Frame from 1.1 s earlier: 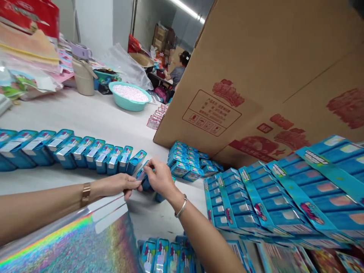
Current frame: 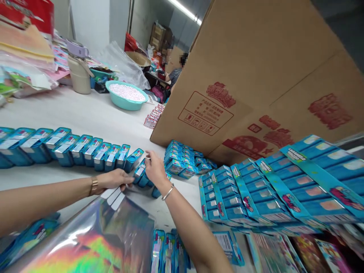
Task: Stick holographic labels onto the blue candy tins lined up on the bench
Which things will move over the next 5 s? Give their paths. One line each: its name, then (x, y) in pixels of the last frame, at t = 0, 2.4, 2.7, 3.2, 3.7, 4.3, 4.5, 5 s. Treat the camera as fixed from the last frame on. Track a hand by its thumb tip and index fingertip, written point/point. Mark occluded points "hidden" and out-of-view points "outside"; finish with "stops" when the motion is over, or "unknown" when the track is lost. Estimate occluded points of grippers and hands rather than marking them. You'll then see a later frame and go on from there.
holographic label sheet: (94, 239) hidden (115, 255) outside outside (113, 260) (124, 245) (139, 241)
holographic label strip: hidden hidden hidden hidden hidden (169, 200) (168, 192) (167, 183)
right hand: (148, 160)/(145, 154) (155, 164)/(151, 160) (149, 199)/(150, 186) (153, 231)/(148, 224) (162, 229)/(156, 227) (172, 188)/(174, 190) (171, 181)/(171, 184) (167, 178)/(169, 176)

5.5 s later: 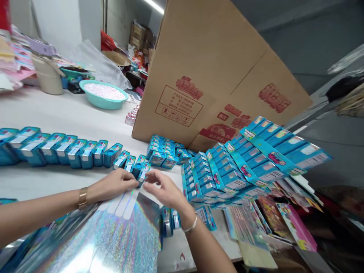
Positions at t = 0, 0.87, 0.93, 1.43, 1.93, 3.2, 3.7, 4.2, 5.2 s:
holographic label sheet: (111, 235) (92, 262) (89, 262) (119, 219) (124, 212) (123, 215) (104, 230) outside (5, 232)
holographic label strip: hidden (139, 203) (137, 196) (137, 173) (138, 168) (137, 164) hidden hidden hidden
left hand: (139, 185)/(131, 193) (123, 210)/(130, 197) (125, 213)/(134, 188) (138, 174)/(134, 185) (140, 172)/(134, 181) (139, 176)/(135, 181) (124, 175)/(126, 175) (107, 205)/(107, 215) (93, 170)/(96, 174)
right hand: (142, 185)/(144, 175) (147, 187)/(145, 194) (145, 178)/(145, 185) (141, 163)/(141, 165) (142, 159)/(141, 161) (141, 157)/(138, 157) (131, 181)/(130, 171) (116, 209)/(107, 204) (104, 149)/(105, 151)

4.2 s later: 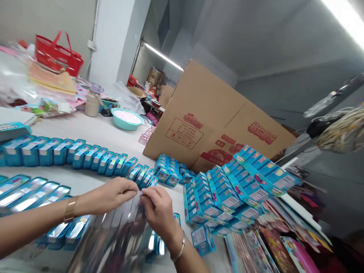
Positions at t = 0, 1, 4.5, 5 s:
holographic label sheet: (117, 235) (74, 203) hidden hidden
blue candy tin: hidden hidden (162, 173) (173, 183)
left hand: (140, 193)/(136, 202) (126, 171)/(122, 177) unknown
right hand: (144, 197)/(139, 193) (131, 158)/(132, 160) (158, 178)/(159, 175) (168, 186)/(170, 184)

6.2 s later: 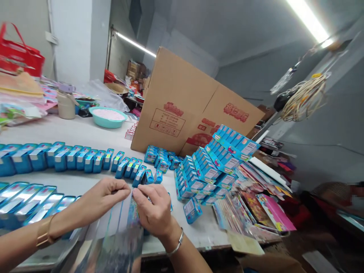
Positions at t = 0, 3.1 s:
right hand: (139, 198)/(132, 191) (154, 167)/(152, 164)

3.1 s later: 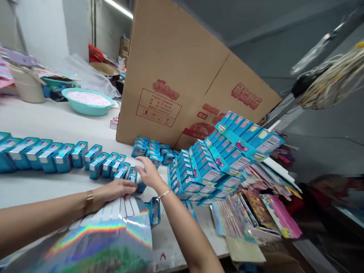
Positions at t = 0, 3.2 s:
right hand: (137, 166)/(135, 161) (151, 172)/(151, 174)

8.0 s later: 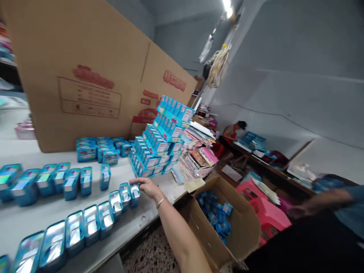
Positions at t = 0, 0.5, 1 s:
right hand: (135, 187)/(129, 182) (80, 237)/(91, 191) (59, 145)/(56, 142)

